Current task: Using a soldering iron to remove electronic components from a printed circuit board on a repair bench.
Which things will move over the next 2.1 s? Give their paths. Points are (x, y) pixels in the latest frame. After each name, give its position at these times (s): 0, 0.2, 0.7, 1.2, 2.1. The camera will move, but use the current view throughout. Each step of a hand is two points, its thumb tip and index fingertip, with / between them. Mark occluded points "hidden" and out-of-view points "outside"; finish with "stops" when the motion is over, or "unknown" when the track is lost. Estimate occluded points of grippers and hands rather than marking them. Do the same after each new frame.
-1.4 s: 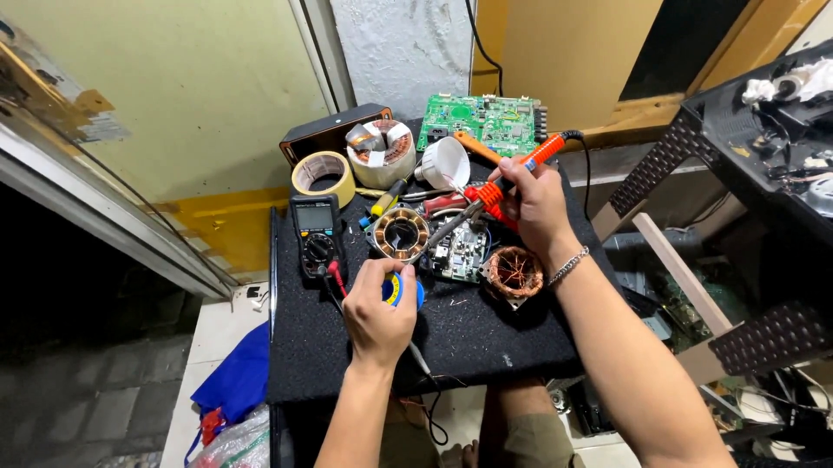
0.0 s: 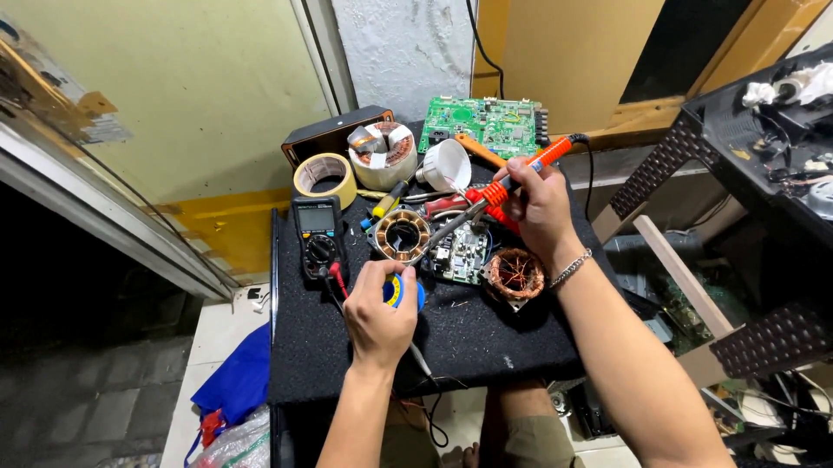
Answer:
blue and yellow solder spool: (400, 292) (400, 292) (415, 291) (415, 287) (421, 288)
left hand: (407, 268)/(404, 273) (406, 268)/(403, 272) (421, 271)/(418, 275) (425, 269)/(421, 274) (423, 264)/(419, 268)

